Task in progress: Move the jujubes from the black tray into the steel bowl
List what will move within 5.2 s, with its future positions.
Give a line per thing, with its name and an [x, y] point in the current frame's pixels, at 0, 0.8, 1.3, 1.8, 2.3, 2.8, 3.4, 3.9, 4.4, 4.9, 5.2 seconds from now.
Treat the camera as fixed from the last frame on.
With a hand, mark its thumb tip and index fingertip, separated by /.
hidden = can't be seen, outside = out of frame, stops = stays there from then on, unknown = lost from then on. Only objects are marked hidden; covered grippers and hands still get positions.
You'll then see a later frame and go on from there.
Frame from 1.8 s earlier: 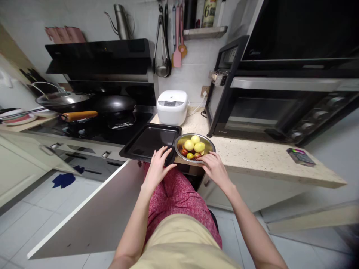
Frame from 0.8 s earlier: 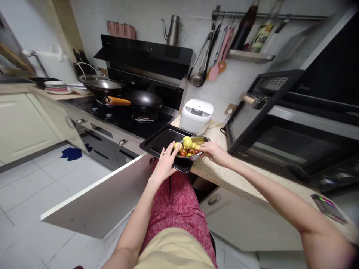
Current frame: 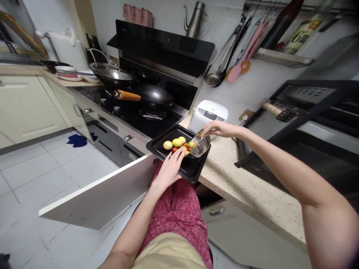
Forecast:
steel bowl: [199, 145] [210, 154] [227, 173] stops
mottled brown-yellow jujube: hidden [182, 151] [182, 151] [182, 149] [216, 173] [232, 174] [217, 169] [218, 167] [223, 167] stops
red jujube: hidden [164, 153] [164, 153] [164, 153] [164, 153] [164, 153] [164, 153] [164, 153] [187, 158] [218, 164] [242, 169]
left hand: [184, 173]/[188, 149] [188, 181]/[189, 156] [188, 172]/[189, 159] [185, 155]/[188, 151] [218, 177]/[224, 168] [224, 189]/[230, 178] [223, 189]/[222, 181] [213, 179]/[213, 166] [167, 156]/[167, 153] [220, 167]/[223, 161] [232, 174]/[240, 167]
right hand: [203, 135]/[200, 140] [227, 150]/[219, 154] [243, 193]/[234, 185] [232, 195]/[224, 186] [228, 189]/[235, 179] [231, 179]/[229, 170] [217, 171]/[212, 168] [220, 170]/[214, 166] [228, 167]/[222, 166] [232, 169]/[224, 166] [228, 173]/[222, 165]

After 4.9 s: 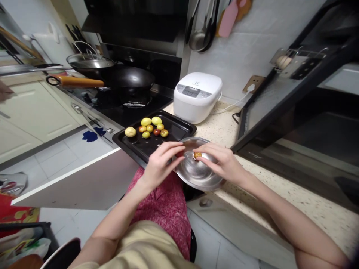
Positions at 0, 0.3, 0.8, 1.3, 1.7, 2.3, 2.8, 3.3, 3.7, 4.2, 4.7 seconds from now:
red jujube: [178, 153] [200, 159] [209, 162] [206, 165] stops
green-brown jujube: [164, 133] [164, 133] [164, 133] [164, 133] [164, 133] hidden hidden [192, 154] [194, 157] [188, 161] [192, 161]
left hand: [182, 156]/[186, 149] [197, 164]/[205, 155] [192, 186]/[195, 175] [194, 189]/[196, 180] [194, 189]/[196, 180] [166, 140]/[171, 132] [166, 136]/[168, 137] [198, 160]/[200, 145] [192, 167]/[193, 148] [185, 173]/[190, 168] [185, 174]/[190, 171]
right hand: [199, 158]/[191, 154] [194, 163]/[190, 153] [211, 166]/[207, 165] [208, 167]/[205, 165] [208, 167]/[203, 166] [205, 157]/[196, 155] [210, 151]/[196, 147] [201, 160]/[191, 153] [198, 159]/[191, 158] [192, 164]/[186, 164] [196, 163]/[189, 159]

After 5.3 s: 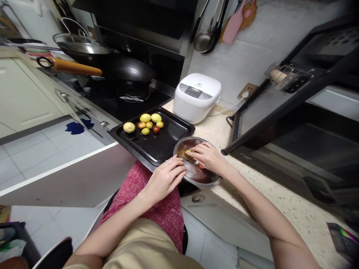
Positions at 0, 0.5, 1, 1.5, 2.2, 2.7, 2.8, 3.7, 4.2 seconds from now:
green jujube: [145, 132] [145, 132] [166, 142] [193, 157] [191, 164] [187, 162] stops
dark red jujube: [156, 129] [156, 129] [156, 129] [156, 129] [156, 129] [156, 129] [156, 129] [158, 129] [195, 162]
left hand: [185, 173]/[188, 171] [168, 153]/[174, 147] [148, 137]/[151, 134] [194, 163]/[197, 157] [190, 168]/[192, 166] [188, 164]/[189, 165] [188, 164]/[189, 165] [156, 134]/[159, 132] [196, 167]/[201, 162]
right hand: [194, 157]/[186, 154] [205, 157]/[198, 153] [216, 169]/[208, 162] [214, 174]/[206, 165] [214, 177]/[205, 168] stops

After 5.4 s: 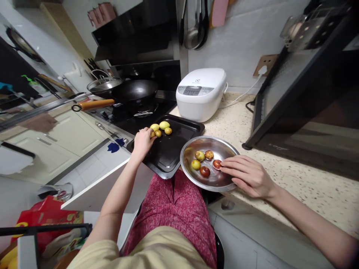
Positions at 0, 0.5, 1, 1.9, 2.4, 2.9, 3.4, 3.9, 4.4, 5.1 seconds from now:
orange-yellow jujube: [153, 134] [153, 136] [195, 157] [207, 160] stops
yellow-green jujube: [158, 133] [158, 133] [158, 133] [158, 133] [158, 133] [157, 136] [218, 171] [223, 176] [217, 176] [215, 175]
left hand: [155, 136]/[154, 134] [154, 140]/[154, 135] [197, 163]/[199, 154] [207, 165]/[213, 164] [196, 149]/[201, 145] [156, 140]/[160, 137] [219, 174]/[223, 164] [222, 180]/[228, 174] [216, 175]/[220, 173] [159, 137]/[163, 131]
right hand: [232, 177]/[219, 170] [232, 177]/[219, 170] [231, 177]/[218, 170] [230, 177]/[217, 171] [230, 175]/[219, 169] [230, 175]/[219, 169] [232, 170]/[220, 164] [235, 167]/[223, 163] [231, 170]/[220, 166] [234, 170]/[220, 165]

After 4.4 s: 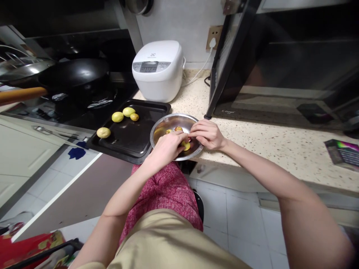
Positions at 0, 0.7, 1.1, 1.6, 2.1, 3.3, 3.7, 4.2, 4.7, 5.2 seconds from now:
yellow jujube with brown spots: [135, 117] [135, 117] [136, 116] [136, 118] [175, 134] [186, 130] stops
large pale yellow fruit: [104, 132] [104, 132] [104, 132] [104, 132] [104, 132] [104, 132] [104, 132] [104, 132] [107, 131] [137, 126]
left hand: [186, 146]/[189, 143] [125, 125]/[128, 117] [133, 123]/[141, 117] [137, 122]/[139, 118] [176, 139]/[175, 128] [187, 162]/[185, 146] [187, 162]/[186, 146] [134, 137]/[136, 125] [109, 136]/[110, 126] [141, 132]/[139, 121]
right hand: [196, 137]/[188, 137] [198, 137]/[188, 136] [198, 139]/[187, 137] [198, 141]/[186, 138] [184, 139]/[173, 129] [187, 132]/[178, 130] [187, 132]/[181, 132] [195, 124]/[188, 132] [194, 126]/[189, 134] [194, 127]/[188, 134]

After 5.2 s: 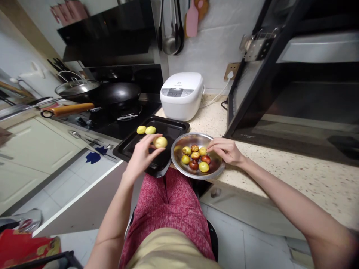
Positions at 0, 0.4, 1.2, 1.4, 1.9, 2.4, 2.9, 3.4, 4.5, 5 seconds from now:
large pale yellow fruit: [160, 142] [190, 152] stops
large yellow-green fruit: [150, 131] [150, 131] [150, 131] [151, 131] [153, 130] [170, 129] [204, 159] [203, 157] [202, 155] [202, 154]
left hand: [164, 148]/[163, 137] [194, 159]/[197, 148] [185, 152]/[186, 136] [163, 135]/[163, 126] [151, 135]/[155, 129] [173, 135]/[176, 122] [205, 167]/[210, 156] [203, 167]/[210, 153] [202, 167]/[209, 148] [200, 166]/[207, 145]

